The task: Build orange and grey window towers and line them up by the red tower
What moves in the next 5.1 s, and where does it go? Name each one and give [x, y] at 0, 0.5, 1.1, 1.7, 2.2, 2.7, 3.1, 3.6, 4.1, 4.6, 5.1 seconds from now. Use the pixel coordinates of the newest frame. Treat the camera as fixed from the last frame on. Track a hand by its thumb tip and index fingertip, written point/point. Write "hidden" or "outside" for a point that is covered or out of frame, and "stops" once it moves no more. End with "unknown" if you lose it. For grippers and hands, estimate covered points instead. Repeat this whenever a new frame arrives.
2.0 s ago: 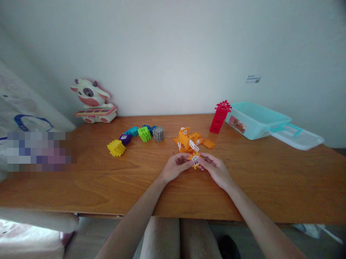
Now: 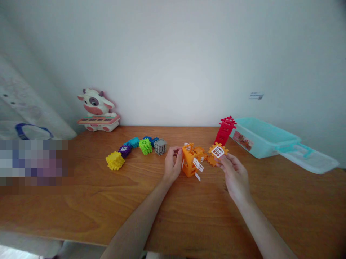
orange window tower: [189, 161] [193, 167] [184, 163] [185, 162] stops
orange window frame tile: [217, 152] [187, 137] [188, 134] [188, 142] [187, 147] [187, 150] [188, 151] stops
white lattice window shutter: [218, 152] [186, 136] [189, 133] [188, 142] [187, 149] [187, 151] [188, 152] stops
left hand: [181, 151]/[182, 150] [186, 157]/[176, 151] [183, 164]/[179, 152] [181, 161]/[180, 149] [182, 159]/[182, 148] [182, 158]/[181, 149] [184, 161]/[180, 150] stops
right hand: [221, 155]/[221, 154] [190, 138]/[191, 137] [192, 134]/[190, 128] [193, 142]/[186, 136] [189, 145]/[187, 146] [190, 147]/[187, 149] [189, 157]/[189, 156] [184, 155]/[183, 155] [183, 155]/[180, 154] [195, 152]/[187, 146] [192, 153]/[185, 149]

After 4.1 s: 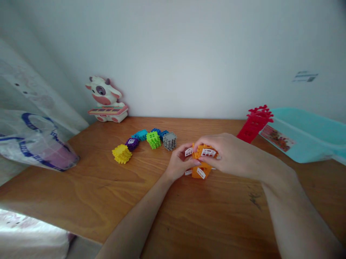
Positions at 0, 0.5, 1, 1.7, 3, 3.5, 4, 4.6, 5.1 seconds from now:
orange window frame tile: [206, 151] [209, 148] [208, 149] [209, 149] [207, 148] [211, 149] [200, 147] [196, 143] [196, 137]
white lattice window shutter: [209, 153] [209, 151] [209, 152] [210, 154] outside hidden hidden hidden hidden
left hand: [201, 164]/[196, 148] [201, 163]/[195, 147] [200, 163]/[195, 147] [200, 162]/[195, 147] [199, 159]/[196, 145] [199, 164]/[195, 144] [185, 152]/[185, 138] [205, 169]/[193, 143] [185, 158]/[187, 142]
right hand: [199, 156]/[194, 154] [215, 153]/[205, 144] [211, 154]/[202, 148] [214, 154]/[214, 154] [256, 176]/[258, 173] outside [233, 172]/[234, 161] [215, 157]/[215, 153] [215, 156]/[217, 150]

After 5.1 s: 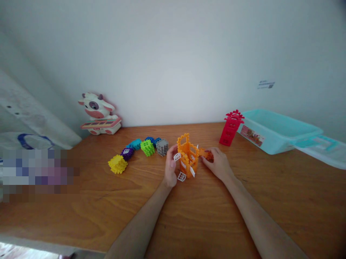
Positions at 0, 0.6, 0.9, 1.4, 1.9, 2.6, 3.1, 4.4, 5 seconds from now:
orange window tower: [188, 159] [188, 161] [189, 164] [185, 167] [190, 169] [193, 173] [193, 177] [187, 170] [187, 165]
orange window frame tile: [183, 141] [183, 138] [182, 138] [184, 143] [186, 144] [191, 144] [194, 146] [188, 142] [187, 138]
white lattice window shutter: [182, 176] [179, 178] [180, 181] [176, 197] stops
solid orange square tile: [208, 155] [208, 152] [212, 148] [208, 149] [202, 150] [196, 154] [195, 157] [187, 154] [184, 150]
left hand: [175, 160]/[177, 146] [186, 158]/[183, 152] [183, 154]/[183, 150] [180, 151]/[190, 154] [186, 150]/[193, 153] [190, 154]/[196, 155] [193, 158]/[197, 161] [187, 154]/[193, 159] [184, 152]/[188, 153]
right hand: [203, 156]/[204, 151] [207, 151]/[205, 151] [210, 147]/[212, 145] [204, 151]/[209, 142] [202, 151]/[204, 143] [200, 152]/[199, 148] [199, 155]/[197, 149] [209, 149]/[206, 145] [204, 156]/[205, 149]

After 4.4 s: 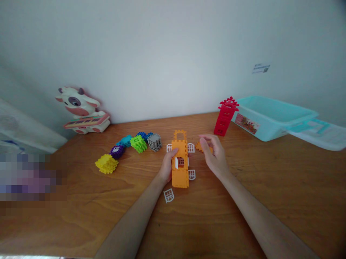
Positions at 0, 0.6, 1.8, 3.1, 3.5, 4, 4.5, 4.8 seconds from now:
orange window tower: [180, 164] [180, 159] [180, 162] [178, 156] [181, 152] [182, 153] [182, 156] [183, 157]
orange window frame tile: [180, 135] [179, 131] [186, 135] [173, 131] [179, 135] stops
solid orange square tile: [180, 147] [176, 144] [178, 146] [175, 149] [182, 156] [182, 156] [184, 159] [184, 159]
solid orange square tile: [200, 147] [201, 145] [200, 139] [200, 137] [194, 140] stops
left hand: [179, 148]/[187, 152] [176, 146]/[181, 146] [176, 144]/[185, 146] [181, 151]/[174, 143] [190, 162]/[176, 144] [192, 163]/[178, 145] [174, 155]/[176, 144] [177, 156]/[179, 144]
right hand: [203, 141]/[200, 137] [198, 148]/[199, 141] [200, 141]/[197, 140] [196, 143]/[191, 141] [191, 148]/[183, 144] [192, 151]/[186, 144] stops

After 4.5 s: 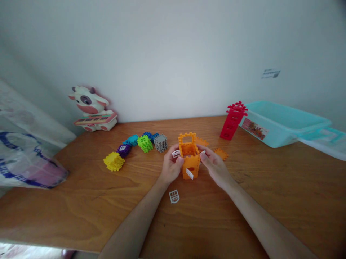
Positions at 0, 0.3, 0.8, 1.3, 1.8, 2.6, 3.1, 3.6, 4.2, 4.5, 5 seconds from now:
orange window tower: [190, 158] [190, 159] [188, 160] [186, 159] [187, 162] [183, 172] [186, 177] [187, 172] [188, 183] [188, 186] [187, 189]
orange window frame tile: [187, 139] [188, 139] [183, 141] [180, 140] [181, 140] [188, 144] [194, 146] [183, 142] [197, 148] [197, 152] [197, 155]
solid orange square tile: [191, 161] [192, 162] [194, 162] [194, 157] [194, 159] [188, 155] [190, 160] [186, 156] [198, 167] [200, 171] [203, 177]
solid orange square tile: [201, 142] [202, 143] [212, 139] [213, 142] [210, 143] [207, 143] [210, 140] [223, 137] [212, 147] [209, 155] [204, 157]
left hand: [182, 156]/[184, 146] [185, 158]/[186, 146] [190, 163]/[181, 148] [195, 166]/[183, 145] [190, 163]/[187, 149] [181, 146]/[193, 154] [185, 150]/[196, 151] [181, 146]/[188, 148] [191, 151]/[199, 154] [194, 154]/[202, 158] [196, 162]/[202, 171]
right hand: [200, 153]/[191, 146] [200, 154]/[191, 147] [208, 144]/[204, 143] [208, 144]/[210, 139] [210, 143]/[210, 141] [209, 144]/[208, 141] [210, 143]/[216, 135] [224, 137]/[225, 137] [214, 142]/[209, 138] [207, 147]/[202, 145] [205, 152]/[202, 149]

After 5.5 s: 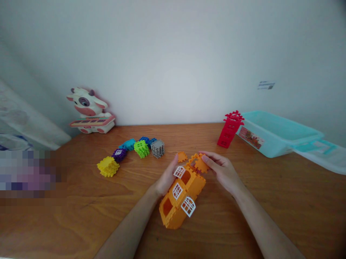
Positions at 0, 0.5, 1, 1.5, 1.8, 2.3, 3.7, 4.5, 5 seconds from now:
orange window tower: [182, 196] [187, 201] [192, 197] [193, 197] [192, 198] [192, 198] [193, 201] [192, 206] [192, 209]
solid orange square tile: [202, 165] [209, 160] [201, 162] [201, 162] [201, 162] [201, 162] [198, 162] [200, 165] [202, 167]
left hand: [181, 156]/[199, 168] [194, 166]/[197, 169] [195, 166]/[198, 168] [194, 166]/[197, 165] [194, 166]/[198, 165] [194, 166]/[197, 165] [190, 164]/[194, 162] [190, 161]/[197, 169] [192, 166]/[198, 167]
right hand: [202, 157]/[198, 153] [206, 154]/[203, 151] [200, 159]/[199, 154] [198, 158]/[196, 153] [199, 156]/[197, 152] [198, 159]/[199, 153] [195, 163]/[195, 154] [195, 162]/[196, 159] [194, 163]/[198, 161]

